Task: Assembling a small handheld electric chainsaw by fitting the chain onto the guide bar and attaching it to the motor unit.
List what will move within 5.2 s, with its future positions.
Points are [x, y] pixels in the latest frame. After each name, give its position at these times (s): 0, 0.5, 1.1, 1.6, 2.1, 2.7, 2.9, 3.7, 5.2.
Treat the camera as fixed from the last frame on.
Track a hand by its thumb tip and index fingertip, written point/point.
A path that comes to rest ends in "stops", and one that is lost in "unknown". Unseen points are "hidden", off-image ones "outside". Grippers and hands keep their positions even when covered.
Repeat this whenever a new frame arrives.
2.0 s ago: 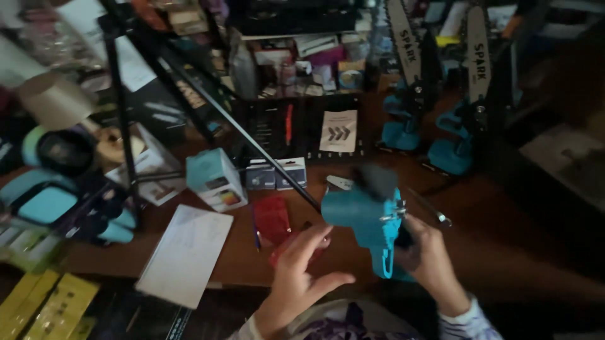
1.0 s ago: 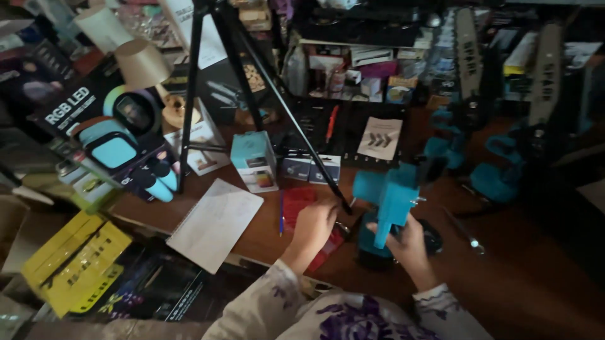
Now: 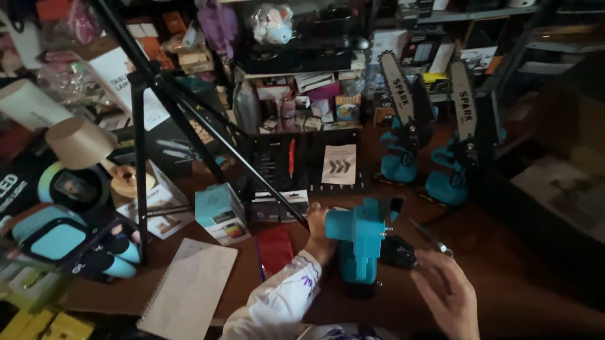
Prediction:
thin metal screwdriver: hidden [301, 226] hidden hidden [419, 240] [411, 236] [408, 235] hidden hidden
left hand: [335, 210]/[332, 219] [293, 235]/[295, 229] [371, 260]/[363, 230] [374, 241]/[375, 219] [362, 235]/[360, 214] [364, 232]/[363, 210] [364, 232]/[362, 211] [372, 228]/[375, 215] [379, 224]/[378, 212]
right hand: [414, 276]/[417, 253] [412, 273]/[418, 254] [388, 254]/[388, 250] [381, 253]/[382, 245] [419, 240]/[417, 235] [402, 239]/[402, 228] [403, 241]/[399, 226] [385, 230]/[378, 214] [381, 226]/[369, 206]

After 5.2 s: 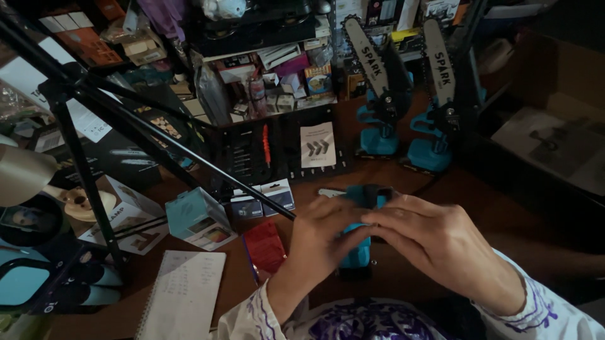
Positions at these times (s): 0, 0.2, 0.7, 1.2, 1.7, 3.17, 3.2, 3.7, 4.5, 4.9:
right hand: [381, 234]/[363, 212] [380, 236]/[360, 212] [381, 235]/[361, 218] [374, 235]/[367, 221] [370, 238]/[372, 223] [365, 246]/[377, 225] [367, 244]/[376, 225] [370, 246]/[373, 229] [376, 248]/[363, 227] [383, 246]/[360, 226]

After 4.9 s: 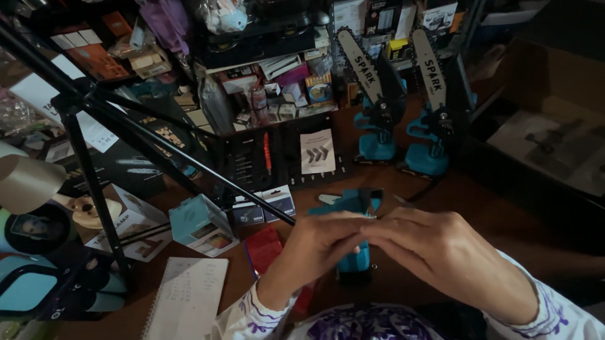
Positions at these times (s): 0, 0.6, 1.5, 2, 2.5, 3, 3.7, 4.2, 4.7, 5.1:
teal mini chainsaw motor unit: [354, 238] [354, 238] [354, 238] [354, 238] [354, 238] [352, 231] [364, 220] [358, 220] stops
left hand: [370, 238]/[380, 223] [367, 235]/[374, 224] [369, 240]/[372, 231] [371, 238]/[367, 228] [365, 230]/[360, 223] [363, 244]/[321, 224] [366, 232]/[367, 183] [381, 282]/[366, 272] [383, 263]/[352, 201] [374, 241]/[328, 189]
right hand: [380, 247]/[357, 227] [372, 245]/[360, 224] [373, 251]/[350, 228] [366, 249]/[354, 227] [381, 237]/[374, 212] [367, 234]/[365, 196] [387, 233]/[385, 225] [406, 276]/[408, 257] [469, 227]/[469, 219] [429, 217]/[422, 201]

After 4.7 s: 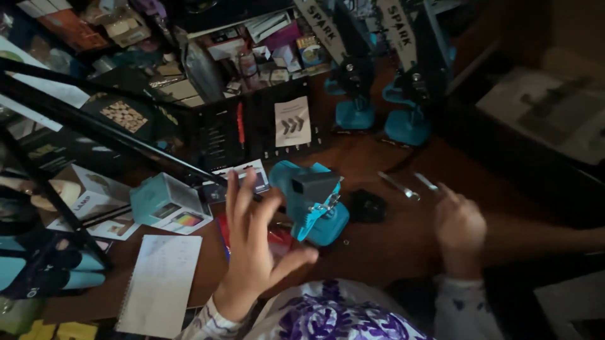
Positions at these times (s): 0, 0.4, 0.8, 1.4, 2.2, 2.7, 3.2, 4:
teal mini chainsaw motor unit: [312, 201] [312, 201] [315, 206] [307, 215] [303, 233] stops
short guide bar with chain: hidden hidden hidden hidden [336, 181] [330, 152] [310, 124] [287, 137]
thin metal screwdriver: [427, 182] [434, 191] [441, 200] stops
left hand: [317, 259]/[282, 193] [322, 230]/[273, 176] [324, 228]/[273, 176] [316, 237]/[274, 180] [272, 280]/[229, 195] [220, 214]/[218, 186] [262, 191]/[248, 144] [237, 173]/[231, 146]
right hand: [443, 206]/[444, 198] [400, 197]/[393, 179] [325, 187]/[330, 178] [365, 177]/[358, 172] [337, 180]/[337, 172] [330, 158]/[340, 158] [326, 127]/[334, 135] [333, 142]/[334, 124]

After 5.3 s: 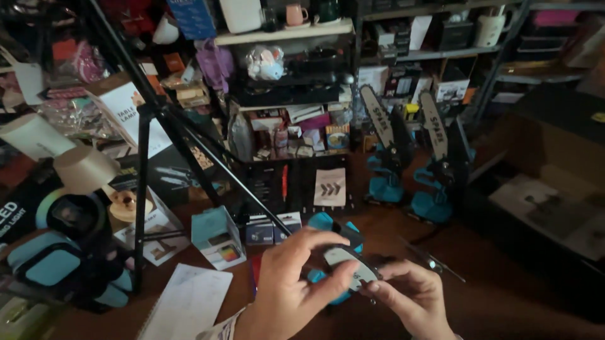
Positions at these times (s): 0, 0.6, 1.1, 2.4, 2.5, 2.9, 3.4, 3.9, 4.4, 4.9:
teal mini chainsaw motor unit: [333, 253] [333, 253] [333, 253] [333, 253] [333, 253] [333, 253] [333, 253] [344, 263] stops
short guide bar with chain: [352, 268] [328, 272] [331, 258] [348, 259] [349, 260] [349, 264] [355, 262] [348, 259] [342, 255] [341, 254]
left hand: [353, 261]/[342, 241] [328, 272]/[315, 258] [332, 259]/[320, 249] [355, 262]/[343, 251] [357, 263]/[346, 253] [359, 268]/[350, 259] [352, 263]/[340, 252] [355, 257]/[346, 246] [354, 262]/[340, 252] [348, 259]/[340, 251]
right hand: [373, 287]/[377, 279] [359, 290]/[362, 286] [360, 264]/[360, 262] [366, 265]/[371, 263] [365, 265]/[371, 263] [369, 260]/[369, 261] [367, 266]/[375, 255] [354, 268]/[374, 247] [353, 265]/[371, 247] [352, 265]/[366, 248]

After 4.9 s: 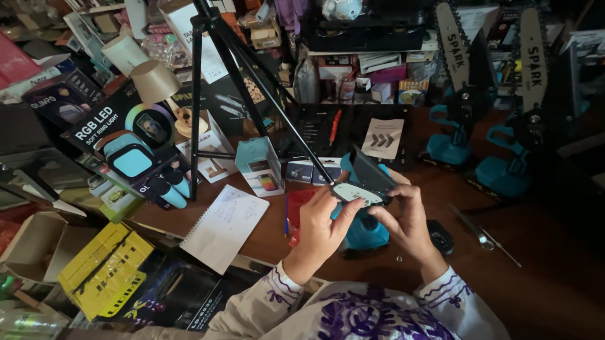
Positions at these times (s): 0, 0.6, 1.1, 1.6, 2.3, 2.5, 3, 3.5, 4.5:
teal mini chainsaw motor unit: [368, 208] [362, 206] [356, 201] [349, 202] [352, 202] [351, 203] [352, 204] [355, 200] [359, 190]
short guide bar with chain: [359, 195] [351, 172] [347, 161] [344, 166] [350, 171] [345, 168] [346, 166] [349, 160] [342, 136]
left hand: [363, 199]/[356, 189] [358, 180]/[346, 176] [351, 170]/[339, 173] [351, 175]/[340, 178] [352, 185]/[339, 185] [352, 185]/[338, 185] [353, 182]/[337, 182] [363, 184]/[355, 164] [356, 161]/[350, 146]
right hand: [371, 210]/[390, 196] [367, 196]/[386, 183] [357, 188]/[385, 156] [368, 168]/[373, 130] [384, 161]/[392, 136] [376, 172]/[393, 141] [358, 192]/[373, 147] [362, 188]/[374, 146] [380, 167]/[382, 148]

